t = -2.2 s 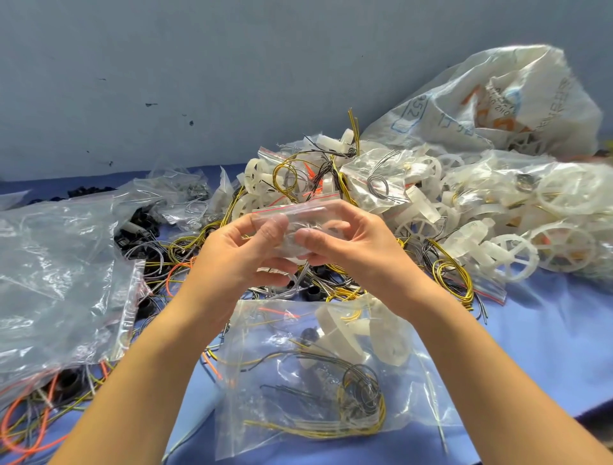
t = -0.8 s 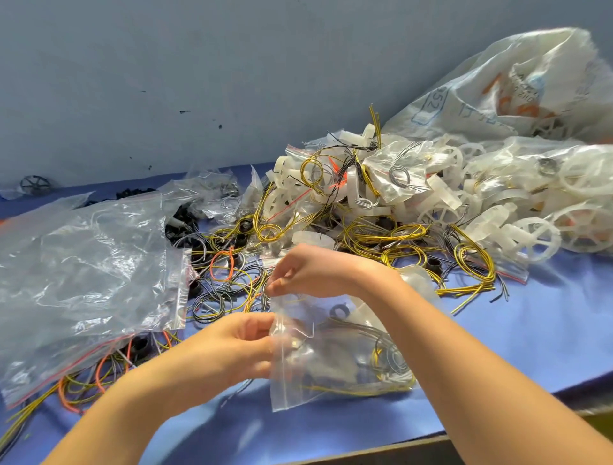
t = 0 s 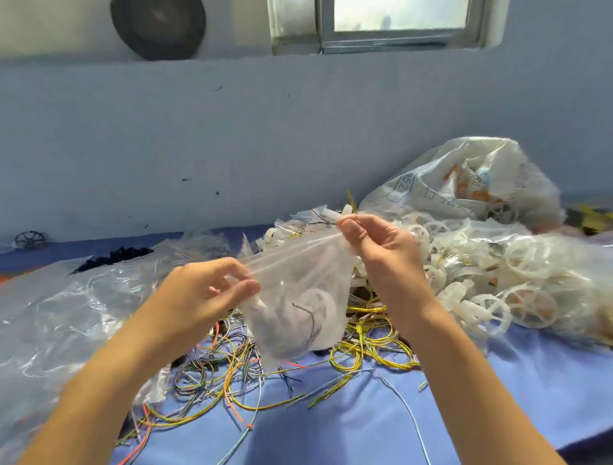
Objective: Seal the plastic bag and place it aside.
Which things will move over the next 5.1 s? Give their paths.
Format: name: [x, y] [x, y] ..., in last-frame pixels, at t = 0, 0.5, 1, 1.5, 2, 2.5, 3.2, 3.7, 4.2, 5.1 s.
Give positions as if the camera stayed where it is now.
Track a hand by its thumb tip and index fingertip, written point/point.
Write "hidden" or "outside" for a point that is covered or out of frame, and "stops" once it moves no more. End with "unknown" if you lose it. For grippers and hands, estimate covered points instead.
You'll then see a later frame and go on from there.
filled clear zip bag: [297, 292] [335, 338] [333, 348] [334, 349] [332, 351] [331, 353] [322, 351] [319, 350] [313, 349] [309, 349]
left hand: [262, 281]/[257, 288] [287, 287]/[286, 256] [280, 280]/[286, 277] [279, 279]/[286, 279] [283, 282]/[287, 281] [284, 280]/[288, 282] [283, 282]/[285, 281] [277, 287]/[280, 288] [285, 286]/[287, 288] [288, 281]/[288, 284]
right hand: [342, 218]/[335, 220] [348, 232]/[343, 222] [295, 277]/[296, 271] [293, 274]/[290, 271] [290, 271]/[289, 272] [287, 273]/[286, 274] [297, 276]/[294, 273] [312, 273]/[299, 259] [310, 271]/[307, 269] [311, 270]/[308, 263]

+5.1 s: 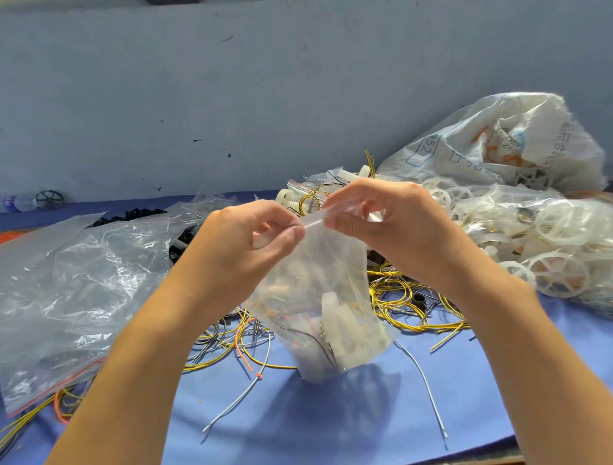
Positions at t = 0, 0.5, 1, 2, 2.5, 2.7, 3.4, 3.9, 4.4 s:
filled clear zip bag: [321, 299] [316, 301] [318, 304] [333, 286] [325, 284] [309, 276] [259, 289] [428, 227] outside
left hand: [301, 230]/[301, 235] [311, 225]/[311, 232] [323, 213]/[322, 228] [302, 240]/[294, 250] [260, 237]/[257, 245] [247, 216]/[247, 229] [174, 213]/[188, 208] [224, 163]/[255, 166] [591, 24]/[607, 30]
right hand: [326, 220]/[323, 213] [332, 213]/[324, 209] [323, 213]/[314, 213] [378, 186]/[371, 200] [386, 190]/[376, 201] [381, 187]/[371, 199] [319, 220]/[323, 222] [410, 172]/[414, 190] outside

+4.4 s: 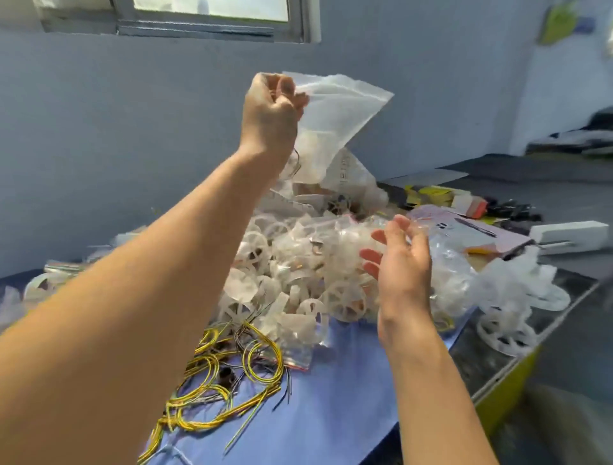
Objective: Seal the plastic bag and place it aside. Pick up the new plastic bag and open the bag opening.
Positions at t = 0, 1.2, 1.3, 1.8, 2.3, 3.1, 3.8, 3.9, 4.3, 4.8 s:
filled clear zip bag: [326, 125] hidden hidden hidden hidden [202, 294] stops
clear zip bag with red strip: hidden hidden hidden outside outside [37, 375] outside outside outside outside
left hand: [281, 84]/[291, 90] outside outside outside outside outside outside outside outside outside
right hand: [396, 221]/[393, 214] outside outside outside outside [111, 317]/[102, 310] outside outside outside/[84, 464] [122, 458]/outside

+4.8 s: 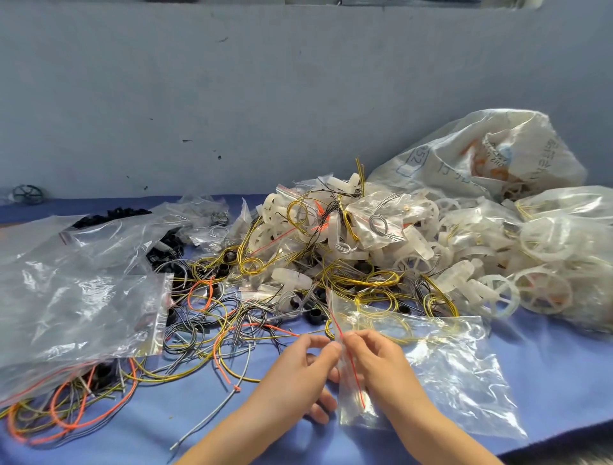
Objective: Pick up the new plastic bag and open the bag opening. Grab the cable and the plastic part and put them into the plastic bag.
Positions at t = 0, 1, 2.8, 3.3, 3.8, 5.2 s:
clear zip bag with red strip: [426, 369] [416, 328] [318, 322] [330, 369] [340, 380] [327, 353]
white plastic wheel part: [290, 282] [290, 282] hidden hidden [403, 361] [391, 359]
left hand: [340, 344]/[337, 344] [304, 309]/[306, 334] unknown
right hand: [342, 334]/[336, 343] [338, 318]/[346, 325] [243, 343]/[250, 332] [282, 317]/[278, 322] [371, 281]/[358, 283] [449, 251]/[448, 226]

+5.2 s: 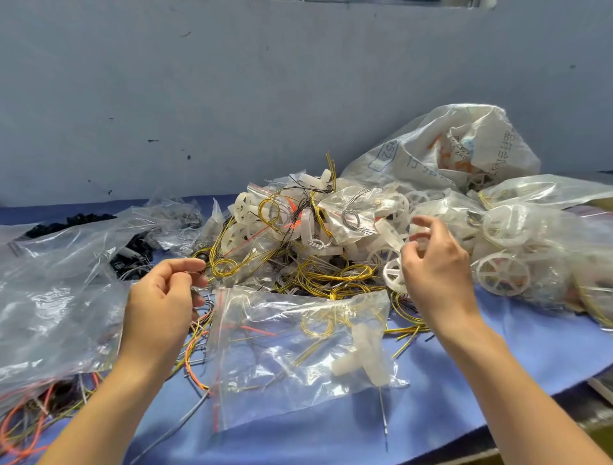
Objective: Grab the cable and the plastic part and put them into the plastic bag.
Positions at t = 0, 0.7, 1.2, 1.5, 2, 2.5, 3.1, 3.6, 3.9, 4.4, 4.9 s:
clear zip bag with red strip: [302, 350] [313, 350] [307, 357] [306, 363] [314, 350] [315, 346] [314, 353] [310, 353] [306, 357] stops
white plastic wheel part: hidden [196, 256] [202, 344] [209, 341] [251, 360] [298, 359] [297, 357] [314, 378] [310, 364] stops
left hand: [181, 277]/[205, 266] [199, 258]/[227, 261] [193, 350]/[195, 374] [196, 348]/[215, 356] [243, 348]/[252, 364] [273, 348]/[295, 346] [274, 332]/[278, 361] [296, 375]/[299, 382] [269, 362]/[284, 363] [187, 264]/[204, 259] [198, 254]/[211, 243]
right hand: [416, 241]/[414, 217] [211, 339]/[199, 326] [246, 295]/[243, 271] [243, 293]/[241, 305] [243, 286]/[242, 295] [243, 286]/[239, 291] [244, 282]/[242, 289] [236, 289]/[235, 295] [250, 281]/[247, 286] [358, 245]/[347, 239] [363, 284]/[342, 270]

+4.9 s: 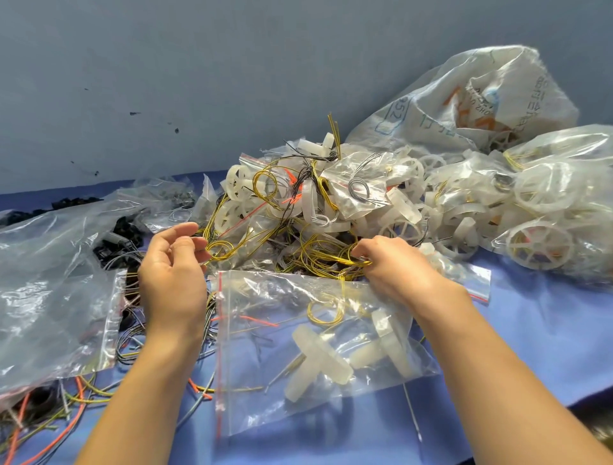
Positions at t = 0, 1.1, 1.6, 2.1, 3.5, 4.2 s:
coiled yellow cable: [330, 257] [285, 242] [284, 273] [256, 271] [190, 243] [183, 252]
left hand: [181, 239]/[195, 226] [247, 242]/[272, 239] [233, 258]/[250, 247] [196, 247]/[215, 238] [124, 234]/[149, 232] [193, 271]/[213, 262]
right hand: [376, 263]/[351, 249] [309, 231]/[297, 237] [323, 253]/[330, 273] [326, 267]/[311, 282] [290, 260]/[290, 290] [181, 287]/[183, 298]

